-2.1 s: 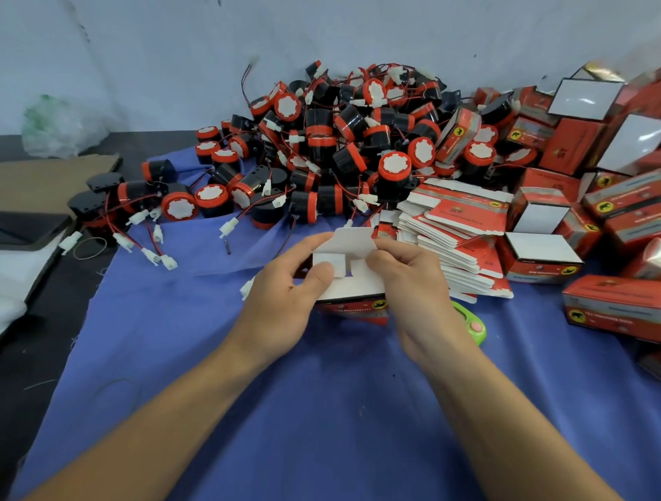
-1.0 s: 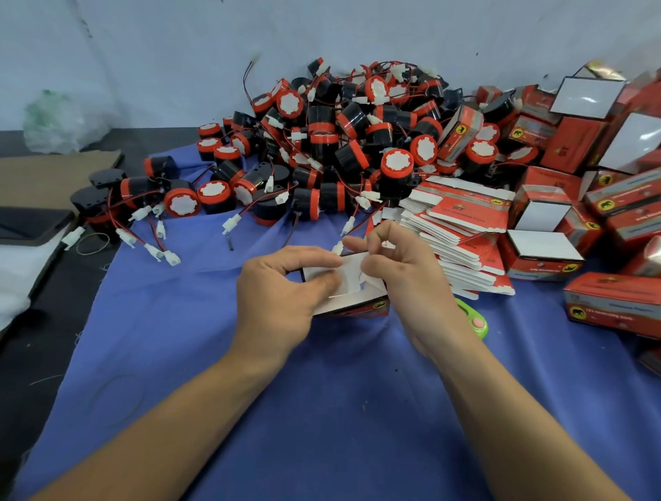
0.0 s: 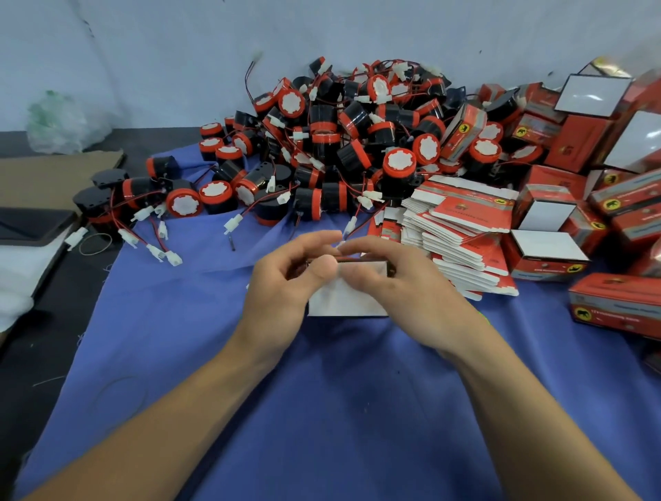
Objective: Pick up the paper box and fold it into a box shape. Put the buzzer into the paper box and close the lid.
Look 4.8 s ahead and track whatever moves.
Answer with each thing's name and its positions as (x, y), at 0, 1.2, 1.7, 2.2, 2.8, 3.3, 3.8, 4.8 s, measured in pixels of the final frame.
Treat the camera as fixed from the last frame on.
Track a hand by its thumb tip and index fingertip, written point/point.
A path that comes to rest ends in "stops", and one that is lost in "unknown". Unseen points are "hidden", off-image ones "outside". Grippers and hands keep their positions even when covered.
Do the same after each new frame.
red paper box: (347, 289) (288, 249) (318, 265) (313, 255) (310, 262) (317, 275) (318, 274) (322, 265)
red and black buzzer: (308, 204) (308, 204) (418, 161) (355, 204) (294, 255) (296, 242) (306, 254) (309, 270)
left hand: (334, 261)/(344, 235) (288, 287)/(283, 232) (309, 303)/(313, 249) (313, 298)/(308, 244) (320, 294)/(314, 234) (312, 303)/(314, 243) (314, 307)/(322, 247) (317, 274)/(321, 249)
right hand: (342, 270)/(332, 262) (318, 215)/(311, 178) (389, 184)/(411, 152) (373, 224)/(325, 186) (311, 270)/(290, 239) (304, 260)/(304, 217) (325, 266)/(323, 254) (333, 277)/(335, 272)

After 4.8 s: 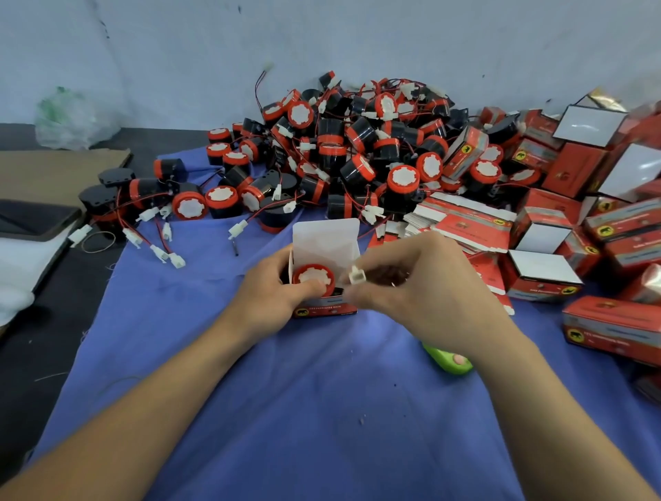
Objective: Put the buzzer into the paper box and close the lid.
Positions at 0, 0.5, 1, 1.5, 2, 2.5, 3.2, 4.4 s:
red paper box: (324, 275) (326, 280) (319, 276) (322, 277) (324, 276) (326, 275) (328, 281) (328, 306)
left hand: (320, 284)/(325, 259) (323, 287)/(328, 258) (325, 285)/(331, 261) (318, 288)/(325, 263) (319, 289)/(329, 260) (318, 286)/(325, 259) (323, 275)/(336, 243) (318, 290)/(335, 278)
right hand: (339, 289)/(341, 284) (358, 244)/(333, 251) (337, 274)/(344, 288) (356, 266)/(343, 284) (356, 267)/(355, 284) (351, 276)/(352, 236) (344, 281)/(335, 258) (342, 298)/(324, 278)

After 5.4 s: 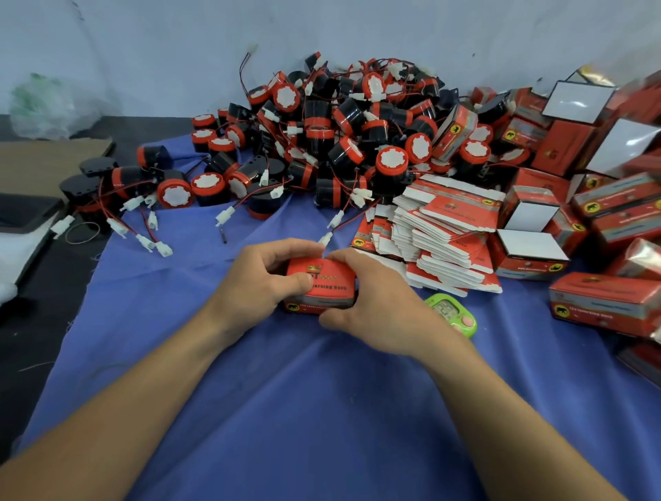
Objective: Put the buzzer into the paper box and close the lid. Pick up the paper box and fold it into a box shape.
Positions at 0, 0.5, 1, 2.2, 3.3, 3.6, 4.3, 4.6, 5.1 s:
red paper box: (456, 206) (456, 206) (433, 213) (312, 279) (309, 240) (321, 261) (334, 265) (342, 268) (342, 273)
left hand: (313, 282)/(321, 251) (305, 260)/(318, 245) (304, 267)/(319, 247) (294, 255)/(288, 225) (278, 205)/(311, 214) (310, 236)/(310, 227) (313, 258)/(340, 230) (323, 249)/(338, 223) (324, 275)/(335, 234)
right hand: (313, 315)/(319, 264) (427, 178)/(449, 134) (403, 213)/(401, 232) (354, 270)/(351, 247) (335, 245)/(332, 214) (349, 251)/(347, 243) (354, 259)/(329, 251) (353, 256)/(338, 234) (351, 259)/(335, 243)

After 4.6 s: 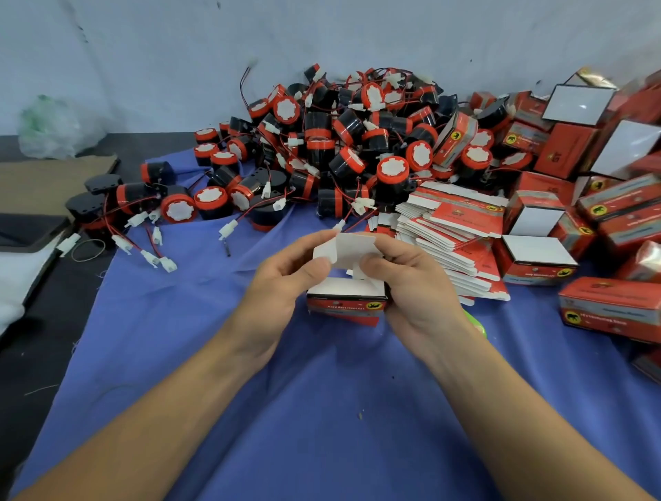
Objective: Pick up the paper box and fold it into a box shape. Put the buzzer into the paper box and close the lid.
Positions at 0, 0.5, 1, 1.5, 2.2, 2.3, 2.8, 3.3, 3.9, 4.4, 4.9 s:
red paper box: (347, 281) (347, 285) (346, 296) (344, 294) (333, 307) (329, 305) (314, 256) (310, 258) (309, 256) (300, 258) (304, 261)
red and black buzzer: hidden hidden hidden hidden hidden hidden hidden hidden (350, 229) (344, 236) (357, 192)
left hand: (326, 261)/(341, 235) (328, 288)/(339, 246) (318, 301)/(339, 290) (330, 288)/(332, 234) (330, 268)/(344, 251) (316, 258)/(321, 229) (324, 300)/(305, 265) (313, 303)/(314, 257) (313, 300)/(313, 258) (293, 308)/(297, 263) (295, 312)/(304, 261)
right hand: (357, 267)/(341, 246) (355, 270)/(338, 254) (356, 283)/(341, 272) (356, 278)/(330, 253) (341, 255)/(312, 263) (334, 273)/(319, 242) (366, 259)/(342, 242) (350, 187)/(360, 187) (434, 240)/(419, 253) (338, 235)/(354, 205) (341, 222)/(358, 205)

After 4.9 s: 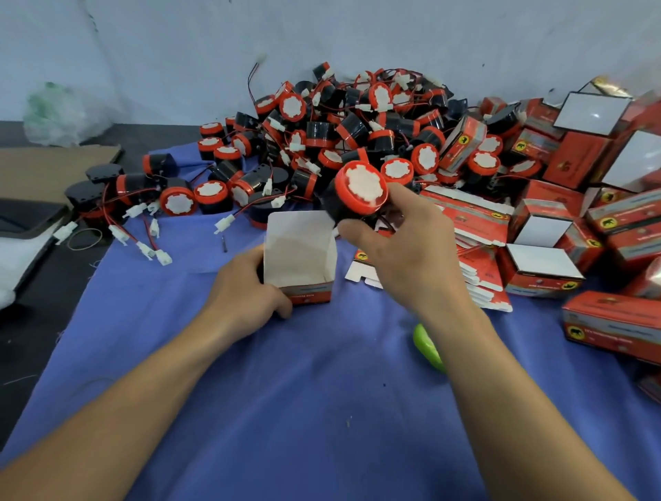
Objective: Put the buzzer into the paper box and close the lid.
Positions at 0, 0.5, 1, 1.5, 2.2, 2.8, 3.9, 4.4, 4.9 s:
red and black buzzer: (356, 192) (291, 267) (292, 274) stops
left hand: (288, 313)/(300, 261) (286, 321)/(304, 283) (299, 280)/(307, 257) (312, 277)/(307, 248) (309, 274)/(310, 246) (303, 273)/(309, 244) (306, 274)/(305, 245) (305, 279)/(309, 250) (305, 283)/(310, 251)
right hand: (338, 223)/(357, 206) (315, 286)/(323, 288) (298, 290)/(309, 282) (362, 259)/(358, 261) (340, 287)/(328, 288) (330, 269)/(315, 271) (336, 290)/(312, 283) (341, 290)/(304, 284) (314, 287)/(309, 284)

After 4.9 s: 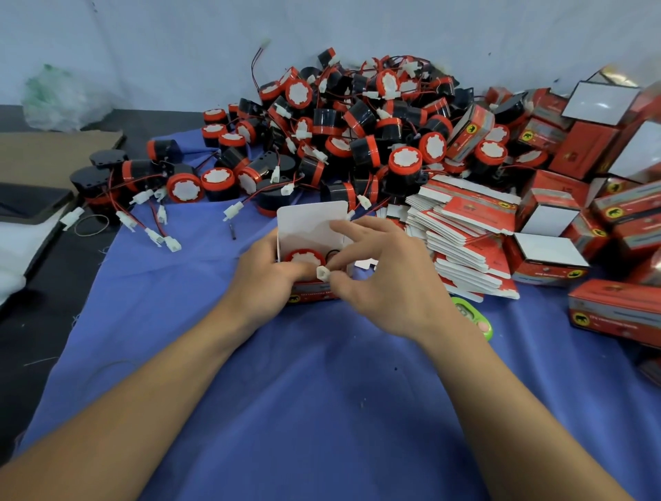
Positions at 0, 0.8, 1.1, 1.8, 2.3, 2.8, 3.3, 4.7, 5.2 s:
red paper box: (312, 255) (320, 260) (318, 260) (318, 260) (320, 261) (328, 269) (334, 267) (329, 287) (329, 288)
red and black buzzer: (305, 263) (307, 267) (307, 267) (307, 268) (310, 271) (314, 274) (323, 274) hidden hidden
left hand: (317, 269)/(321, 238) (317, 272)/(326, 236) (317, 270)/(323, 239) (317, 273)/(326, 242) (320, 273)/(330, 243) (323, 278)/(336, 243) (305, 252)/(339, 232) (281, 293)/(322, 274) (321, 293)/(331, 269)
right hand: (327, 273)/(322, 271) (329, 257)/(362, 236) (353, 238)/(349, 221) (342, 257)/(346, 264) (347, 257)/(345, 262) (343, 277)/(345, 266) (360, 259)/(365, 234) (368, 271)/(330, 260) (340, 295)/(327, 261)

